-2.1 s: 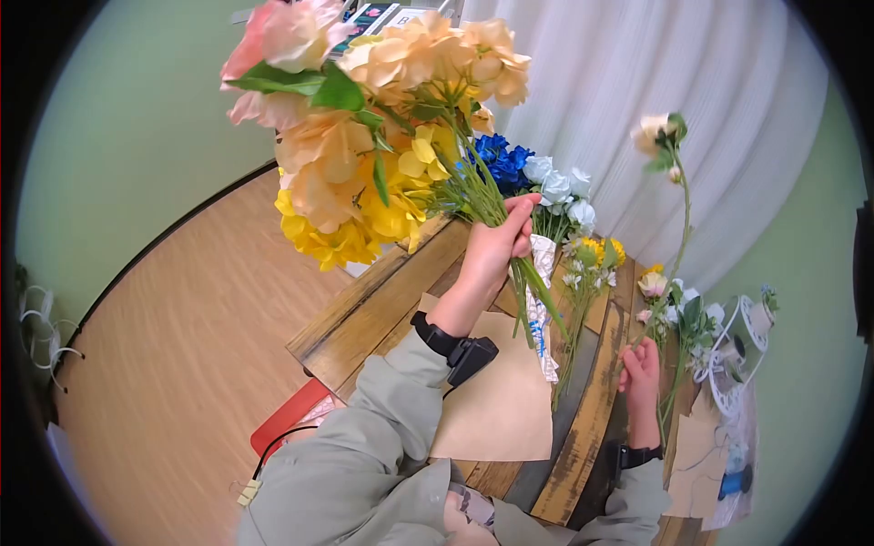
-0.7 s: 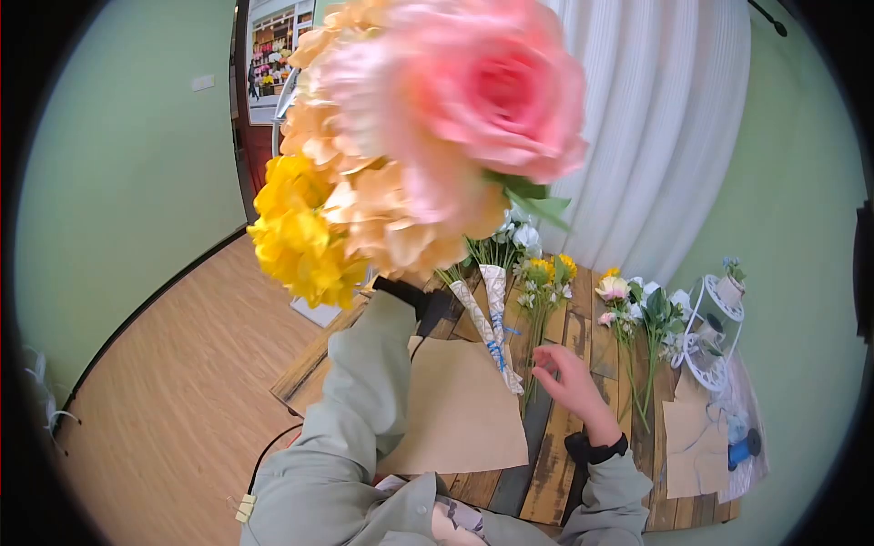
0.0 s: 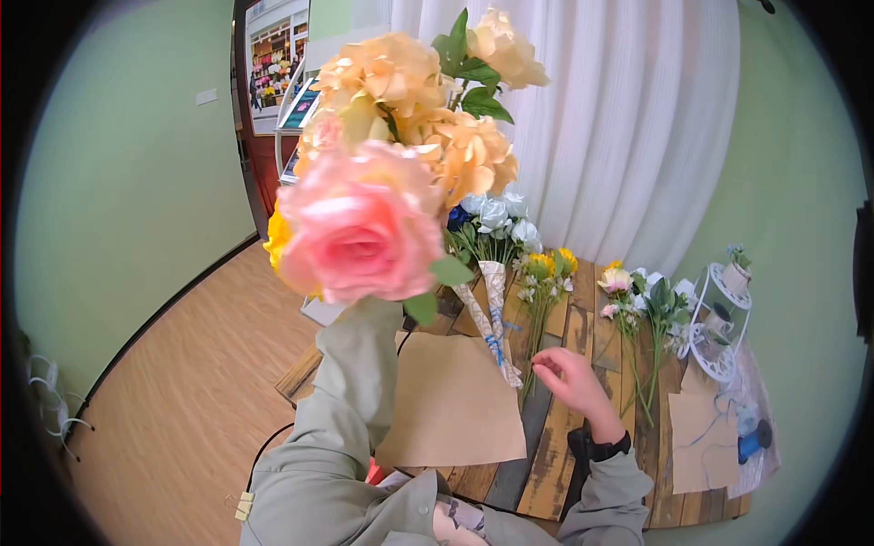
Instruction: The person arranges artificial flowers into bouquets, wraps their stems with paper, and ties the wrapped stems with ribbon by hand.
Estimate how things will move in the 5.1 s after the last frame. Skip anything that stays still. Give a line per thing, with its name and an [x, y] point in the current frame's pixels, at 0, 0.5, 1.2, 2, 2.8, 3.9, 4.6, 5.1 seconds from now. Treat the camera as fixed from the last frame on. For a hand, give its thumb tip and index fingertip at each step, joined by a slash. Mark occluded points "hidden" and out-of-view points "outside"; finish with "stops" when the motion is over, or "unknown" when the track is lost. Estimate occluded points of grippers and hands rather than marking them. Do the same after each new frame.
peach, yellow and pink bouquet: [389, 177] [383, 211] [402, 219] [408, 212] [360, 219] [355, 224] [372, 232] [383, 233]
cream rose stem with bud: [489, 68] [408, 81] [455, 135] [499, 193] [429, 192] [429, 190] [428, 202] [439, 206]
cream-pink rose stem with pink buds: [617, 303] [617, 303] [617, 303] [622, 293] [563, 257] [547, 267] stops
white daisy sprig: hidden [630, 316] [630, 316] [630, 316] [630, 316] [593, 296] [564, 291] [564, 291]
white daisy sprig: hidden hidden hidden hidden [630, 294] hidden [610, 293] [617, 324]
yellow sunflower stem: [615, 269] [615, 269] [615, 269] [615, 269] [615, 269] hidden [595, 283] [631, 299]
left hand: [444, 206]/[432, 221] [462, 236]/[458, 269] [494, 260]/[489, 288] [492, 264]/[492, 275] [435, 231]/[439, 250] [420, 224]/[424, 245] [425, 227]/[431, 245] [439, 231]/[440, 249]
right hand: [540, 369]/[539, 362] [581, 338]/[583, 334] [508, 333]/[515, 324] [643, 364]/[644, 367] [545, 332]/[544, 341] [591, 321]/[590, 326] [630, 350]/[630, 352] [595, 372]/[603, 370]

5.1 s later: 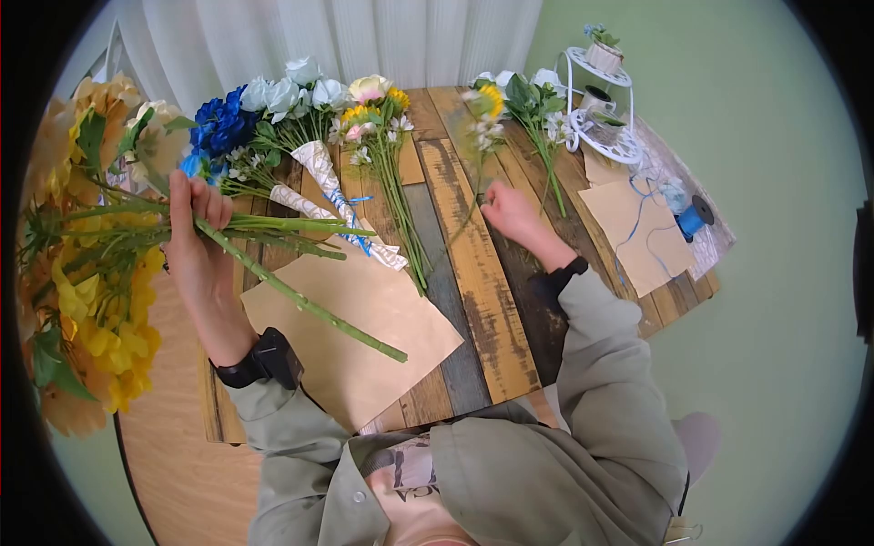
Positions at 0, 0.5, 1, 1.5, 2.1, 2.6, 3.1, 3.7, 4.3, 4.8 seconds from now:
peach, yellow and pink bouquet: [116, 239] [113, 245] [116, 252] [101, 260] [135, 192] [194, 216] [105, 184] [78, 265] [77, 257] [88, 264]
cream rose stem with bud: [157, 143] [153, 145] [150, 157] [133, 158] hidden hidden hidden [97, 163] [108, 160] [116, 168]
white daisy sprig: [483, 141] [436, 152] [434, 152] [409, 126] hidden hidden [366, 24] [388, 122] [392, 123] [396, 129]
yellow sunflower stem: [489, 106] [433, 37] [466, 126] [466, 126] [290, 6] outside outside [403, 51] [385, 84] [381, 96]
left hand: [174, 173]/[190, 193] [168, 175]/[188, 191] [159, 180]/[176, 199] [156, 183]/[170, 198] [277, 159]/[288, 145] [310, 176]/[304, 158] [229, 166]/[230, 148] [164, 191]/[168, 167] [172, 186]/[179, 164] [164, 185]/[174, 164]
right hand: [484, 204]/[493, 198] [492, 152]/[492, 158] [457, 258]/[482, 268] [438, 196]/[448, 205] [367, 218]/[357, 218] [350, 248]/[342, 254] [427, 192]/[427, 184] [434, 183]/[433, 174] [412, 207]/[409, 206] [398, 230]/[419, 224]

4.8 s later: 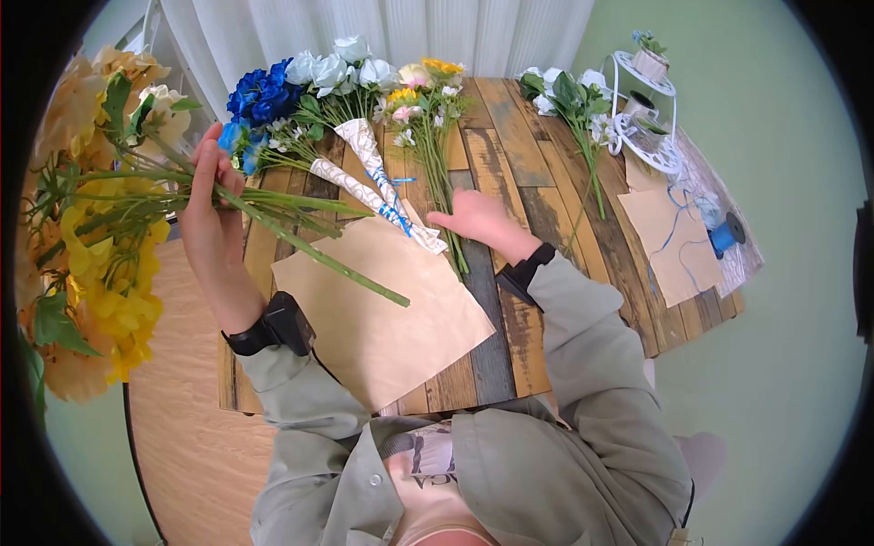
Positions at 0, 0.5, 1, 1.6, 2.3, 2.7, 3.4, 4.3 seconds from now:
peach, yellow and pink bouquet: [116, 218] [123, 212] [133, 213] [130, 211] [126, 221] [126, 222] [128, 231] [132, 229]
cream rose stem with bud: [157, 123] [165, 128] [178, 122] [174, 124] [172, 127] [171, 135] [177, 140] [186, 140]
yellow sunflower stem: [441, 75] [441, 75] [441, 75] [450, 77] [451, 77] [456, 79] [463, 94] [470, 99]
left hand: [209, 143]/[219, 125] [206, 145]/[214, 127] [213, 145]/[221, 124] [205, 148]/[216, 127] [197, 151]/[210, 133] stops
right hand: [441, 214]/[461, 210] [483, 221]/[501, 216] [501, 274]/[476, 228] [480, 217]/[493, 216] [479, 217]/[485, 211] [481, 216]/[495, 215] [482, 216]/[496, 221] [481, 283]/[499, 235]

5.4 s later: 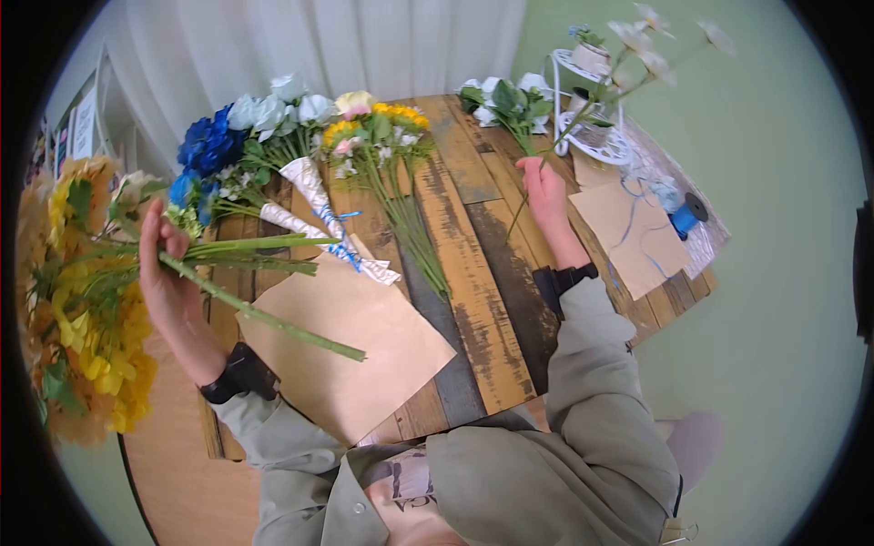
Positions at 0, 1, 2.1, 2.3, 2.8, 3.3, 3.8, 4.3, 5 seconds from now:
peach, yellow and pink bouquet: [98, 287] [110, 289] [98, 295] [101, 299] [106, 302] [103, 304] [103, 296] [84, 316] [80, 304]
cream rose stem with bud: [137, 202] [131, 204] [126, 212] [126, 213] [126, 217] [127, 222] [131, 216] [106, 230] [97, 224]
cream-pink rose stem with pink buds: [355, 130] [355, 130] [355, 130] hidden hidden hidden hidden hidden outside
white daisy sprig: [635, 68] [387, 147] [387, 147] hidden hidden hidden hidden hidden hidden
pale blue rose bunch with leaves: [509, 106] [509, 106] [456, 82] [382, 133] [392, 138] [384, 132] [386, 129] [390, 121] [569, 38]
sunflower and daisy bunch: [361, 149] [361, 149] [361, 149] [361, 149] [361, 149] [341, 163] [346, 157] [344, 151] [424, 9]
left hand: [149, 218]/[161, 198] [136, 224]/[147, 201] [137, 221]/[147, 200] [135, 222]/[145, 201] [131, 225]/[141, 203] [134, 226]/[142, 203] [133, 226]/[144, 204] [120, 233]/[131, 212] [124, 228]/[136, 206]
right hand: [531, 161]/[524, 171] [469, 183]/[478, 182] [465, 208]/[464, 216] [442, 238]/[453, 241] [452, 322]/[471, 280] [452, 299]/[471, 273] [408, 259]/[429, 233] [429, 216]/[436, 223] [484, 151]/[490, 167]

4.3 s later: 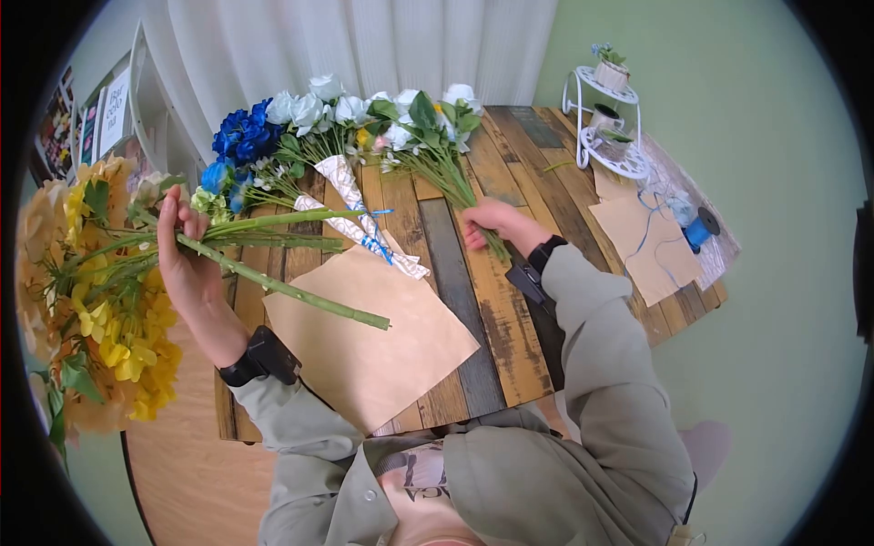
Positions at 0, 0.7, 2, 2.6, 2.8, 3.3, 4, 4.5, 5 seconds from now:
peach, yellow and pink bouquet: [116, 280] [113, 268] [116, 246] [127, 234] [104, 255] [154, 213] [147, 194] [156, 155] [92, 328]
cream rose stem with bud: [150, 198] [141, 191] [151, 152] hidden hidden hidden hidden hidden hidden
cream-pink rose stem with pink buds: hidden outside [387, 8] [325, 40] [304, 54] [252, 95] hidden hidden [319, 36]
pale blue rose bunch with leaves: [426, 126] [594, 56] [501, 68] [355, 108] [341, 128] [369, 75] [292, 206] [354, 118] [499, 46]
sunflower and daisy bunch: [382, 150] [466, 19] outside [369, 8] [299, 49] [334, 9] [266, 95] [350, 17] outside
left hand: [166, 203]/[178, 184] [170, 198]/[183, 179] [220, 182]/[227, 170] [297, 174]/[269, 135] [273, 175]/[259, 147] [263, 174]/[265, 145] [233, 193]/[238, 181] [340, 197]/[342, 178] [140, 218]/[145, 186]
right hand: [459, 217]/[466, 224] [514, 159]/[518, 175] [552, 163]/[555, 170] [510, 143]/[519, 163] [498, 148]/[510, 163] [522, 146]/[531, 160] [492, 147]/[505, 164] [502, 172]/[511, 170] [529, 149]/[531, 152]

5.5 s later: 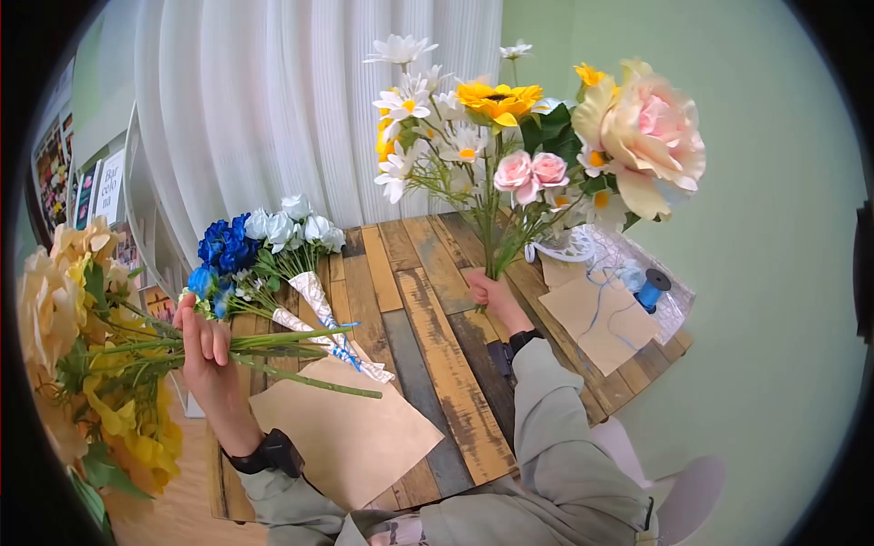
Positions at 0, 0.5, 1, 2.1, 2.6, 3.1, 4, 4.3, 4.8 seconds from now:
peach, yellow and pink bouquet: [109, 362] [105, 349] [151, 292] [119, 349] [115, 344] [113, 344] [170, 288] [178, 243] [171, 250]
cream-pink rose stem with pink buds: [615, 157] [588, 172] [396, 448] [503, 271] [347, 330] [357, 250] hidden hidden [362, 239]
pale blue rose bunch with leaves: [553, 136] [534, 217] [515, 283] [605, 221] [517, 265] [508, 212] [417, 198] [418, 178] [427, 216]
sunflower and daisy bunch: [471, 130] [441, 128] [381, 302] [484, 164] [404, 219] [414, 166] [382, 190] [371, 199] [390, 237]
left hand: [182, 312]/[190, 292] [197, 309]/[206, 289] [262, 307]/[269, 293] [189, 298]/[195, 280] [197, 298]/[204, 281] [195, 301]/[203, 283] [214, 325]/[208, 312] [231, 318]/[208, 306] [227, 319]/[201, 303]
right hand: [469, 274]/[478, 282] [474, 268]/[476, 272] [526, 369]/[527, 370] [504, 287]/[506, 289] [509, 291]/[511, 291] [481, 276]/[486, 275] [449, 285]/[463, 294] [457, 289]/[469, 293] [466, 288]/[477, 290]

